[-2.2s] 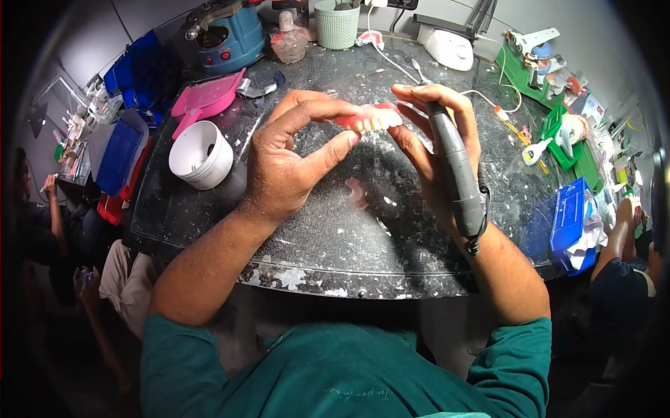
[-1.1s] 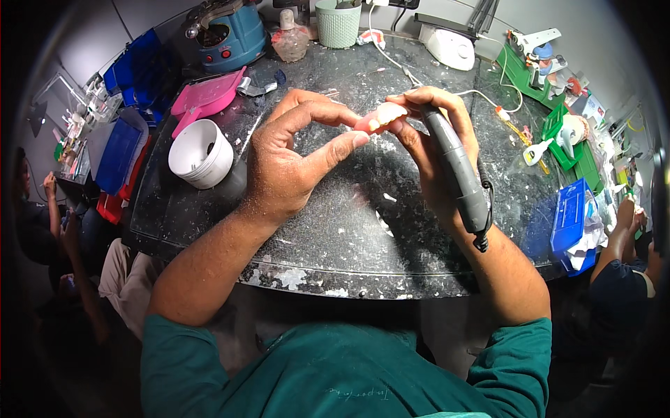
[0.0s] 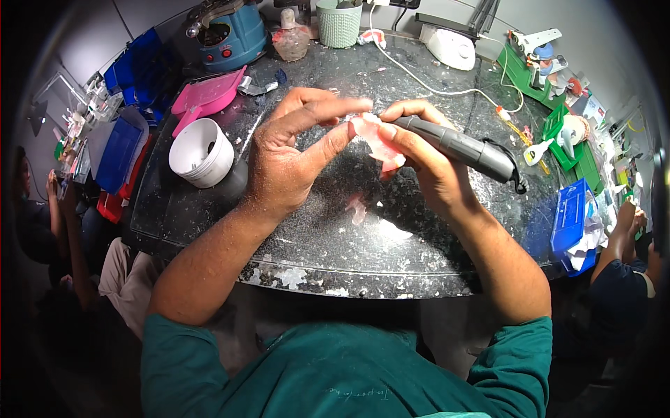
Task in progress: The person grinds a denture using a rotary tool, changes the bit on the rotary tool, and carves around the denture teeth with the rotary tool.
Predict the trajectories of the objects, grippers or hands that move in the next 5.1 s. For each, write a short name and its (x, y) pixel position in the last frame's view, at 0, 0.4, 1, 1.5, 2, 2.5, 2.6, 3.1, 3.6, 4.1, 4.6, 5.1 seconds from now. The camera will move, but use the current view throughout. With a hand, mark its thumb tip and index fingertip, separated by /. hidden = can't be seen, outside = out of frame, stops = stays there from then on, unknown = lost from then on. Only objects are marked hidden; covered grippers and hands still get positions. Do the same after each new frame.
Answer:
pink denture with white teeth: (377, 141) (372, 128) (371, 133) (365, 125) (365, 128) (365, 130) (364, 131) (371, 123) (362, 111) (358, 129) (341, 133) (349, 136)
dark gray rotary tool: (457, 146) (462, 146) (464, 150) (465, 152) (464, 154) (466, 159) (463, 161) (468, 154) (467, 169) (458, 185) (464, 177) (465, 171)
left hand: (352, 130)/(356, 105) (343, 120)/(342, 109) (338, 109)/(349, 96) (338, 115)/(354, 87) (335, 120)/(356, 90) (342, 122)/(361, 94) (338, 117)/(360, 91) (343, 121)/(355, 83) (350, 120)/(355, 75) (330, 109)/(357, 82) (329, 101)/(357, 98) (333, 106)/(357, 100)
right hand: (396, 125)/(389, 112) (408, 114)/(401, 92) (403, 119)/(405, 95) (406, 119)/(408, 95) (404, 124)/(406, 96) (398, 134)/(404, 101) (394, 140)/(400, 102) (407, 113)/(410, 91) (400, 127)/(421, 88) (381, 148)/(403, 107) (393, 143)/(402, 108) (390, 145)/(398, 109)

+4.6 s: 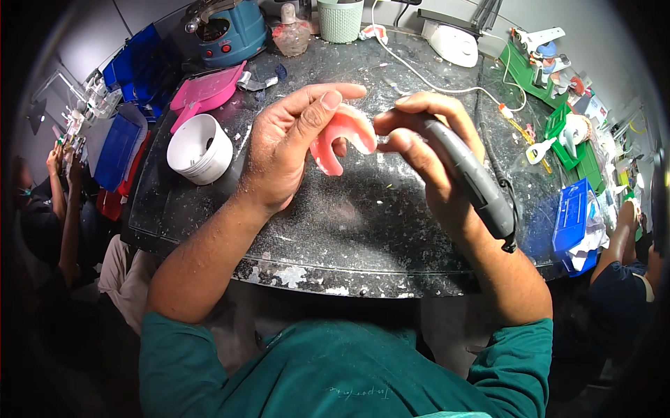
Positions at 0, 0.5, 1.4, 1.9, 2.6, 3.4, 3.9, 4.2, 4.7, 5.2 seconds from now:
pink denture with white teeth: (341, 129) (349, 132) (357, 112) (359, 121) (359, 121) (348, 113) (346, 123) (346, 122) (348, 109) (342, 106)
dark gray rotary tool: (467, 175) (468, 168) (474, 155) (473, 159) (469, 164) (477, 177) (478, 182) (474, 178) (473, 167) (481, 181)
left hand: (328, 95)/(357, 93) (332, 100)/(357, 95) (352, 117)/(364, 93) (368, 140)/(360, 96) (369, 138)/(361, 100) (332, 136)/(348, 131) (324, 148)/(347, 77) (329, 148)/(344, 76) (360, 148)/(350, 64) (360, 144)/(354, 75)
right hand: (394, 139)/(404, 103) (391, 141)/(400, 104) (412, 116)/(410, 92) (401, 127)/(405, 95) (395, 130)/(402, 97) (394, 152)/(416, 102) (396, 152)/(434, 101) (396, 145)/(430, 100) (401, 140)/(427, 96) (419, 139)/(422, 101)

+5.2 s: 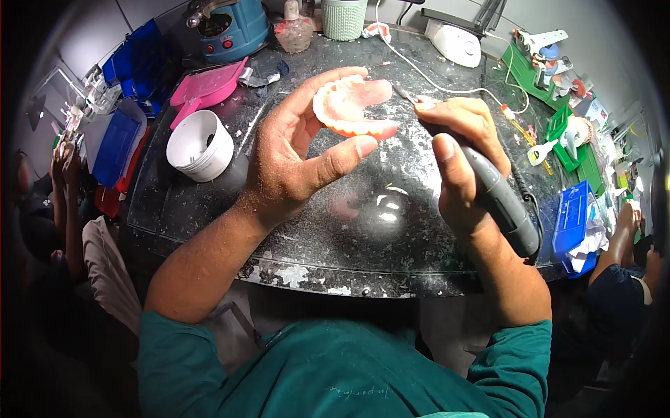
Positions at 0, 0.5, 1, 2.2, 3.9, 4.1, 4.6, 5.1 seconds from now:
pink denture with white teeth: (349, 104) (348, 112) (349, 113) (354, 117) (350, 107) (348, 102) (373, 115) (384, 107)
dark gray rotary tool: (487, 183) (446, 200) (452, 198) (454, 201) (467, 198) (469, 186) (463, 187) (471, 172)
left hand: (368, 143)/(361, 73) (359, 148)/(367, 84) (361, 147)/(368, 85) (370, 164)/(370, 72) (374, 149)/(359, 62) (371, 141)/(360, 60) (379, 137)/(369, 92) (368, 131)/(371, 109)
right hand: (426, 139)/(430, 102) (386, 158)/(402, 133) (390, 157)/(421, 127) (395, 159)/(420, 132) (404, 162)/(433, 126) (412, 151)/(433, 117) (400, 136)/(421, 105) (413, 119)/(433, 91)

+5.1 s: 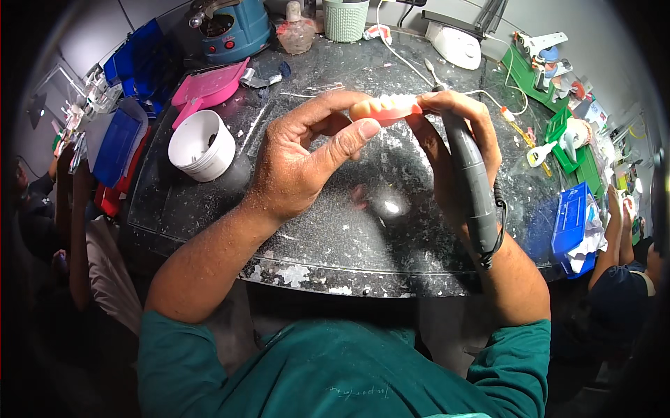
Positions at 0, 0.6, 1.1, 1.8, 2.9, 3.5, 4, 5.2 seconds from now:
pink denture with white teeth: (384, 109) (372, 103) (370, 103) (370, 104) (371, 104) (372, 102) (369, 105) (366, 107)
dark gray rotary tool: (470, 172) (466, 196) (458, 202) (463, 202) (463, 201) (468, 202) stops
left hand: (368, 132)/(371, 110) (362, 126)/(361, 97) (361, 130)/(358, 107) (361, 130)/(358, 113) (358, 130)/(358, 102) (358, 131)/(353, 104) (354, 132)/(348, 103) (351, 134)/(346, 103)
right hand: (412, 121)/(433, 93) (416, 150)/(431, 118) (407, 156)/(422, 129) (406, 160)/(425, 130) (407, 155)/(424, 132) (410, 155)/(426, 133) stops

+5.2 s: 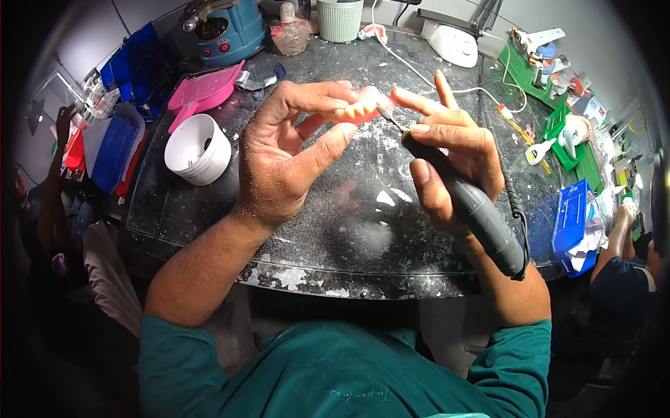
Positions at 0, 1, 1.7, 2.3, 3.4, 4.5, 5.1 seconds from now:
pink denture with white teeth: (360, 108) (363, 104) (366, 107) (366, 108) (372, 123) (376, 146) (386, 149)
dark gray rotary tool: (468, 202) (453, 200) (460, 199) (456, 197) (464, 195) (469, 173) (472, 166)
left hand: (346, 135)/(340, 104) (355, 131)/(340, 104) (355, 131)/(340, 105) (354, 132)/(339, 107) (355, 126)/(355, 93) (374, 146)/(381, 110) (385, 165)/(388, 118)
right hand: (411, 156)/(422, 131) (394, 157)/(410, 128) (396, 154)/(417, 124) (395, 159)/(409, 129) (399, 145)/(415, 114) (398, 129)/(405, 102) (413, 128)/(405, 100)

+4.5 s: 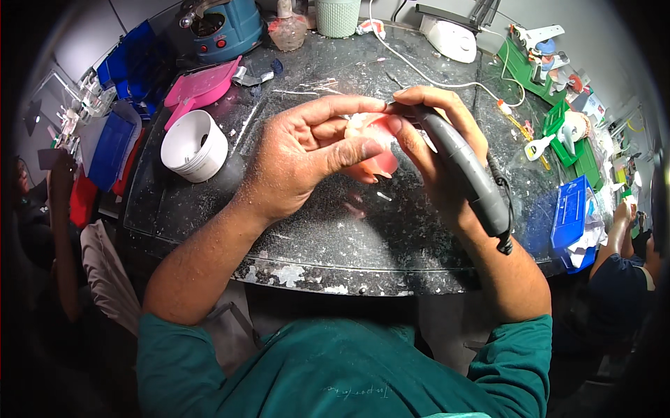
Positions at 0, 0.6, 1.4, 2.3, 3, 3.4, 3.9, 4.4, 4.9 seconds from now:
pink denture with white teeth: (373, 140) (383, 144) (377, 143) (374, 114) (368, 112) stops
dark gray rotary tool: (467, 167) (471, 160) (467, 149) (469, 151) (463, 175) (456, 180) (457, 181) stops
left hand: (371, 140)/(378, 104) (382, 159)/(385, 112) (378, 155)/(380, 107) (360, 127)/(365, 107) (354, 119)/(358, 103) stops
right hand: (395, 123)/(402, 95) (410, 122)/(402, 93) (397, 121)/(399, 92) (424, 103)/(424, 73) (402, 126)/(410, 101) (391, 132)/(406, 102) (392, 133)/(405, 101) (388, 134)/(401, 105) (387, 136)/(400, 106)

